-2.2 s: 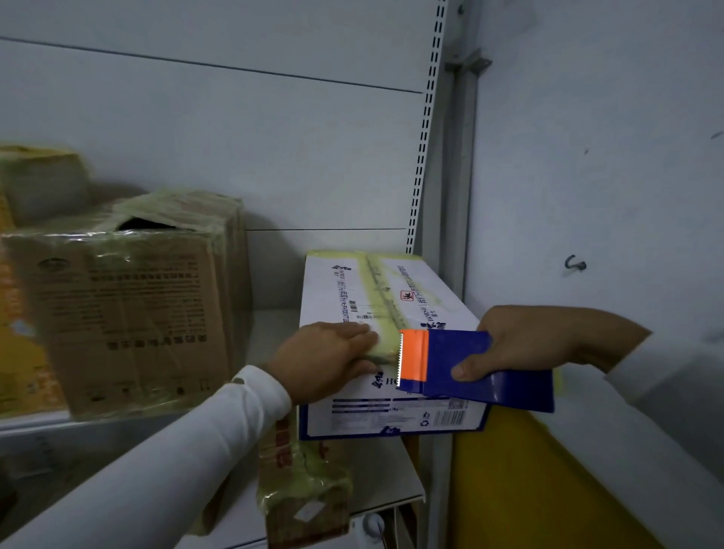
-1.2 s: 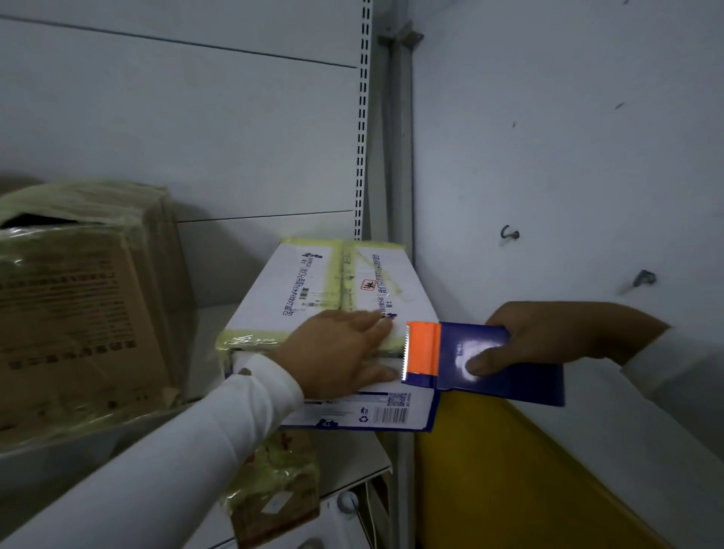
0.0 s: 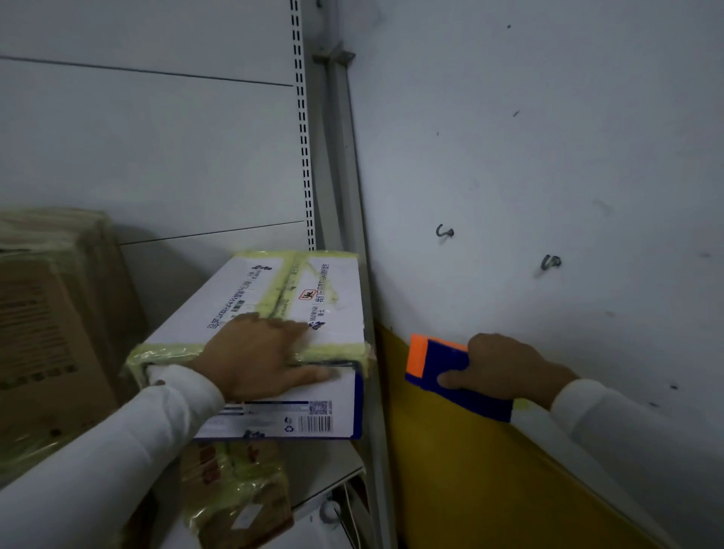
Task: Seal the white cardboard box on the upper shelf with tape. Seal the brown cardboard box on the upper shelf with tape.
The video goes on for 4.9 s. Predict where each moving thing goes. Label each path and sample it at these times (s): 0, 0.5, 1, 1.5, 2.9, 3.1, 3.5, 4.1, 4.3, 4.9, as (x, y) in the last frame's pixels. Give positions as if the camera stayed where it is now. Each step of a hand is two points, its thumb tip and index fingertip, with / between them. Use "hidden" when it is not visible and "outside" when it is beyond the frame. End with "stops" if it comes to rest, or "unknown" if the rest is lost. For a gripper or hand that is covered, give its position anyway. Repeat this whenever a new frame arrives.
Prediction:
blue and orange tape dispenser: (456, 375) (453, 350) (448, 320) (432, 317) (100, 284) (116, 269) (154, 234) (121, 253) (74, 277) (8, 333)
white cardboard box: (266, 343) (263, 346) (285, 352) (306, 327) (235, 338) stops
brown cardboard box: (59, 340) (59, 340) (59, 340) (59, 340) outside (9, 349) (45, 350) (74, 347) (103, 344) (105, 338)
left hand: (327, 369)/(315, 323) (388, 357)/(368, 331) (328, 372)/(300, 343) (350, 325)/(326, 301) outside outside outside outside outside outside
right hand: (436, 380)/(478, 369) (437, 351)/(474, 361) (437, 319)/(448, 329) (418, 320)/(425, 331) (69, 284)/(121, 300) (84, 266)/(141, 284) (126, 237)/(175, 257) (92, 255)/(142, 268) (38, 282)/(109, 293) outside/(56, 347)

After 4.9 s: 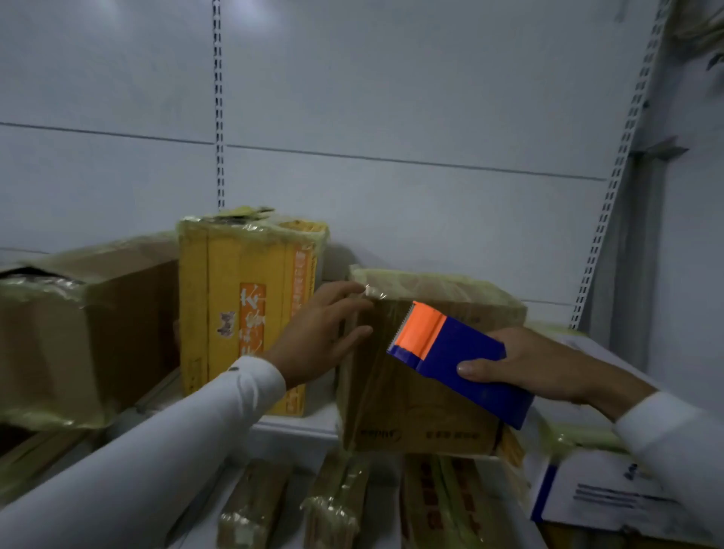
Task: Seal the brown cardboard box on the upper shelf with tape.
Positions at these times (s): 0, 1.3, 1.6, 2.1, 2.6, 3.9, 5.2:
blue and orange tape dispenser: (462, 361) (534, 282) (517, 257) (510, 252) (498, 262) (497, 265) (545, 300)
brown cardboard box: (428, 368) (428, 354) (428, 354) (428, 354) (428, 354) (410, 354) (398, 361)
left hand: (366, 329)/(370, 305) (349, 265)/(348, 279) (349, 249)/(349, 259) (340, 253)/(340, 271) (345, 274)/(348, 289) (401, 275)/(391, 268) (433, 289)/(434, 278)
right hand: (456, 368)/(464, 377) (537, 284)/(530, 292) (524, 258)/(522, 269) (501, 252)/(509, 265) (488, 261)/(495, 274) (488, 263)/(497, 275) (550, 296)/(540, 319)

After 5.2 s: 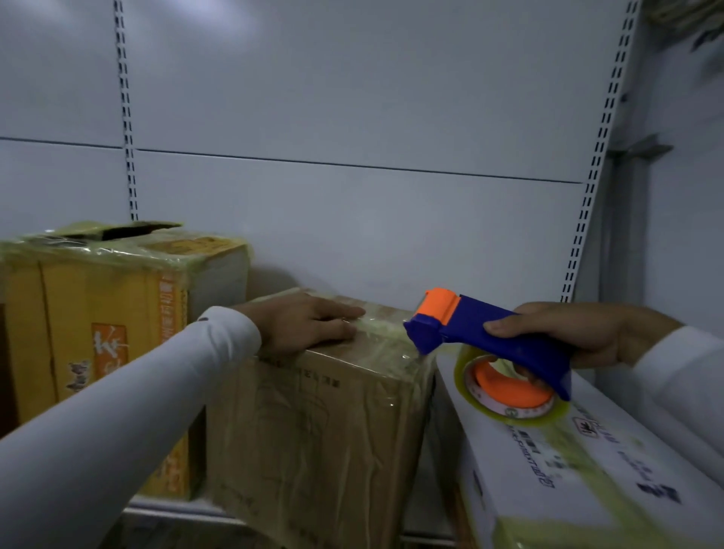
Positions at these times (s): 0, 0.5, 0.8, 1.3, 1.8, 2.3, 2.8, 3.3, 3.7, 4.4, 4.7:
blue and orange tape dispenser: (496, 344) (523, 433) (494, 433) (507, 464) (473, 424) (524, 444) (514, 442) (472, 437) (426, 456) (484, 384) (457, 372)
brown cardboard box: (320, 419) (322, 427) (313, 429) (318, 426) (319, 427) (349, 422) (365, 421) stops
left hand: (356, 326)/(367, 309) (336, 332)/(357, 317) (397, 391)/(399, 339) (374, 384)/(401, 337) (371, 392)/(386, 359) (333, 378)/(380, 343) (386, 374)/(379, 331) (329, 368)/(335, 334) (325, 398)/(344, 351) (253, 331)/(249, 357) (257, 333)/(250, 358)
right hand: (497, 344)/(494, 366) (497, 423)/(510, 451) (464, 425)/(485, 446) (479, 457)/(493, 470) (433, 425)/(485, 419) (482, 437)/(541, 456) (481, 444)/(528, 454) (456, 453)/(494, 449) (426, 490)/(437, 451) (470, 398)/(493, 394) (440, 381)/(472, 387)

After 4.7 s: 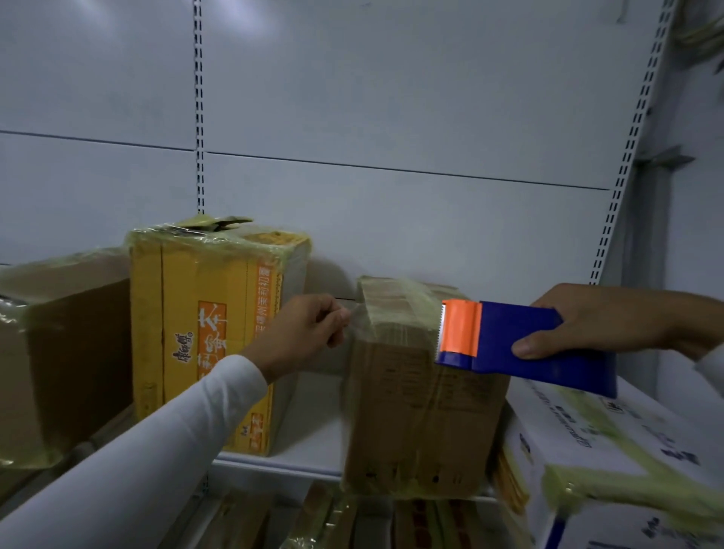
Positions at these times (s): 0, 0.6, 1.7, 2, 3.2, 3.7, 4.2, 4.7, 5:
blue and orange tape dispenser: (525, 343) (514, 345) (530, 336) (560, 335) (555, 354) (545, 351) (545, 354) (588, 323) (564, 333)
brown cardboard box: (424, 391) (424, 391) (421, 378) (416, 378) (403, 375) (404, 373) (405, 376) (423, 380) (419, 376)
left hand: (348, 311)/(342, 332) (373, 307)/(364, 282) (386, 330)/(396, 306) (386, 326)/(397, 305) (477, 328)/(434, 313) (472, 330)/(462, 315) (498, 340)/(462, 322) (416, 335)/(427, 317) (386, 317)/(387, 299)
right hand: (516, 348)/(534, 357) (497, 350)/(525, 353) (529, 340)/(541, 348) (555, 339)/(561, 353) (540, 356)/(560, 366) (516, 354)/(557, 340) (523, 352)/(568, 358) (574, 322)/(603, 339) (555, 335)/(578, 347)

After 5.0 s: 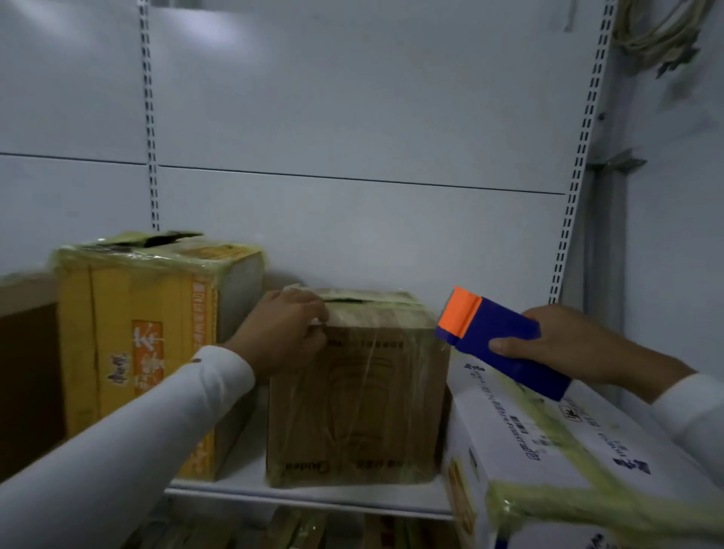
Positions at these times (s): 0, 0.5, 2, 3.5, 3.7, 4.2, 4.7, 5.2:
blue and orange tape dispenser: (502, 341) (525, 343) (470, 388) (402, 378) (444, 349) (468, 333) (470, 344) (460, 347)
brown cardboard box: (356, 391) (356, 391) (377, 412) (380, 402) (380, 402) (380, 402) (380, 402) (396, 396)
left hand: (325, 330)/(330, 311) (364, 341)/(371, 318) (334, 347)/(337, 316) (305, 336)/(312, 350) (282, 318)/(288, 334) (307, 325)/(309, 346) (312, 318)/(309, 302) (351, 347)/(355, 317)
right hand: (490, 344)/(519, 355) (515, 348)/(541, 359) (473, 394)/(472, 395) (409, 387)/(417, 384) (440, 353)/(454, 360) (460, 340)/(479, 349) (448, 347)/(480, 355) (439, 347)/(471, 357)

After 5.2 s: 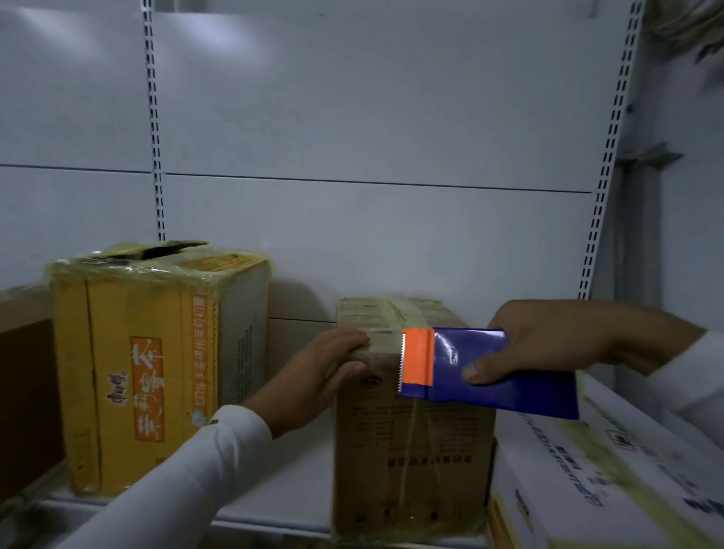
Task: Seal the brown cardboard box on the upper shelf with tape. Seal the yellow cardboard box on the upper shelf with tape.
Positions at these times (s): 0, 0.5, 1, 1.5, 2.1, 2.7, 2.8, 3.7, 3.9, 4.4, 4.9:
blue and orange tape dispenser: (486, 369) (475, 366) (528, 365) (520, 377) (544, 394) (563, 401) (541, 392) (541, 384) (547, 382) (439, 354) (155, 354)
brown cardboard box: (413, 424) (403, 422) (363, 422) (360, 417) (358, 417) (364, 419) (365, 415) (367, 416) (386, 416) stops
left hand: (361, 366)/(366, 332) (369, 361)/(378, 332) (334, 364)/(340, 339) (403, 369)/(409, 332) (443, 370)/(415, 345) (437, 354)/(430, 343) (446, 361)/(427, 344) (437, 389)/(423, 334) (457, 380)/(437, 333) (315, 381)/(311, 322) (44, 375)/(74, 316)
right hand: (463, 371)/(498, 380) (454, 370)/(484, 379) (516, 372)/(535, 382) (511, 380)/(528, 392) (522, 397)/(558, 407) (526, 395)/(567, 388) (518, 394)/(567, 392) (527, 387)/(556, 394) (541, 389)/(566, 398) (427, 364)/(456, 376) (122, 362)/(173, 361)

